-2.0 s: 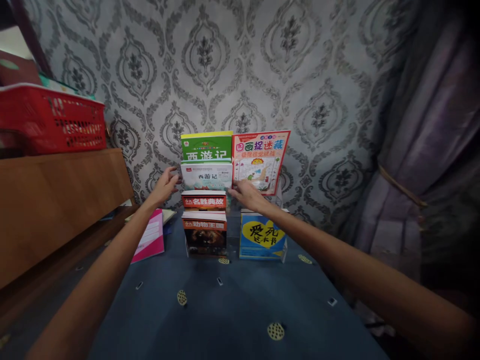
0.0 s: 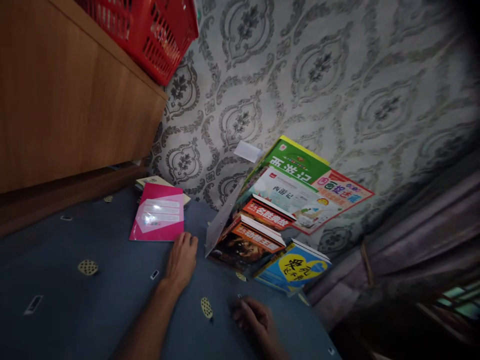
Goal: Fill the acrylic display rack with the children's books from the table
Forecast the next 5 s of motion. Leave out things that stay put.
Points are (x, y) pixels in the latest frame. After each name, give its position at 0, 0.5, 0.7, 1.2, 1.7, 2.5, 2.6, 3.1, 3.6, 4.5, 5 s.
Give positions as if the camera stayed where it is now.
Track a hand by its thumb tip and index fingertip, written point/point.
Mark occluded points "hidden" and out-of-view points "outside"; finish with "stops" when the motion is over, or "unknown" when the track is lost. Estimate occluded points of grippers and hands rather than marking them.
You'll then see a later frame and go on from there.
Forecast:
pink hidden-picture book with fox and tiger cover: (159, 213) (159, 213) (159, 213) (160, 211) (159, 210) (173, 295) (198, 323) (191, 325) (185, 323) (195, 324) (204, 322)
left hand: (188, 247)/(197, 244) (190, 246)/(197, 243) (189, 247)/(197, 242) (186, 243)/(185, 225) (178, 238)/(179, 223) (230, 308)/(221, 303) (256, 319)/(240, 314) (218, 295)/(213, 270) (189, 274)/(190, 256) (195, 279)/(192, 271) outside/(234, 335)
right hand: (241, 299)/(232, 312) (239, 297)/(232, 310) (241, 297)/(235, 315) (246, 303)/(234, 316) (244, 310)/(236, 326) (264, 310)/(243, 302) (271, 306)/(249, 295) (230, 328)/(222, 295) (211, 342)/(210, 295) outside/(240, 323) outside/(235, 318)

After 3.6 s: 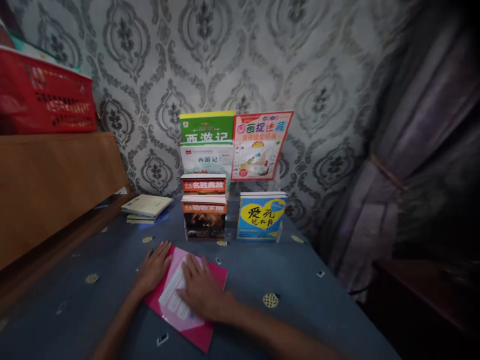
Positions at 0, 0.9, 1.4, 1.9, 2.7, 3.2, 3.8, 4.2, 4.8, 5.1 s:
pink hidden-picture book with fox and tiger cover: (185, 293) (187, 291) (187, 287) (184, 285) (193, 288) (192, 277) (203, 317) (200, 287) (210, 303) (211, 308)
left hand: (169, 257)/(172, 245) (167, 258)/(172, 254) (195, 339)/(199, 285) (197, 348)/(200, 299) (170, 270)/(162, 298) (160, 240)/(165, 247) (185, 282)/(183, 275) (183, 280)/(181, 275) (180, 269)/(181, 267) (180, 271)/(187, 267)
right hand: (175, 293)/(181, 265) (196, 321)/(203, 276) (198, 317)/(203, 274) (209, 311)/(210, 277) (214, 302)/(211, 294) (214, 278)/(219, 289) (176, 316)/(177, 280) (210, 300)/(211, 269) (232, 299)/(230, 267) (231, 293)/(222, 286)

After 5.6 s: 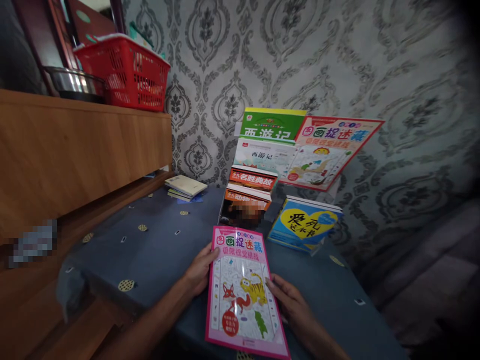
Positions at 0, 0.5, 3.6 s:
pink hidden-picture book with fox and tiger cover: (243, 287) (271, 264) (359, 135)
left hand: (224, 249)/(226, 244) (242, 236)/(247, 229) (339, 121)/(334, 114)
right hand: (263, 281)/(256, 282) (301, 278)/(290, 279) (407, 136)/(391, 129)

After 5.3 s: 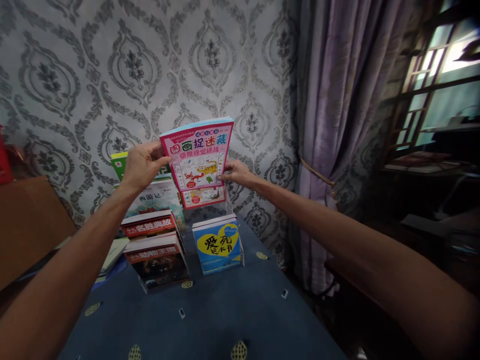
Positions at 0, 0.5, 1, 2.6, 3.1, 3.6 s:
pink hidden-picture book with fox and tiger cover: (199, 157) (198, 158) (188, 136) (193, 129) (197, 135) (199, 134)
left hand: (175, 158)/(175, 155) (176, 161)/(173, 157) (159, 134)/(155, 124) (174, 141)/(172, 132) (183, 134)/(177, 137) (179, 129)/(175, 141)
right hand: (217, 180)/(215, 175) (216, 184)/(217, 179) (217, 178)/(223, 171) (222, 152)/(224, 162) (221, 160)/(219, 171) (218, 134)/(213, 147)

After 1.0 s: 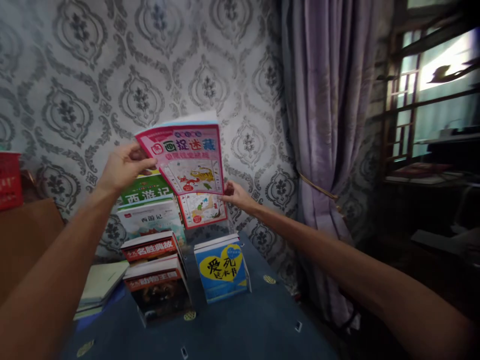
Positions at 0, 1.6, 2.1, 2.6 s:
pink hidden-picture book with fox and tiger cover: (187, 160) (192, 152) (197, 157) (198, 157)
left hand: (161, 161)/(158, 152) (175, 164)/(173, 155) (183, 157)/(178, 160) (180, 153)/(175, 163)
right hand: (217, 197)/(222, 190) (221, 172)/(222, 181) (220, 179)/(218, 190) (216, 156)/(212, 168)

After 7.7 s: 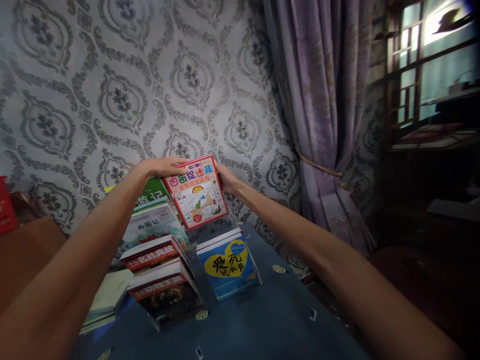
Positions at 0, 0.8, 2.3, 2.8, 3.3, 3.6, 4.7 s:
left hand: (191, 172)/(192, 163) (163, 173)/(169, 174) (178, 177)/(171, 172) (178, 178)/(171, 171) (177, 178)/(172, 169) (179, 178)/(171, 170) (95, 305)/(99, 306)
right hand: (210, 161)/(201, 170) (205, 184)/(204, 181) (201, 149)/(200, 160) (201, 150)/(201, 160) (202, 174)/(201, 178) (202, 176)/(201, 180) (216, 184)/(217, 186)

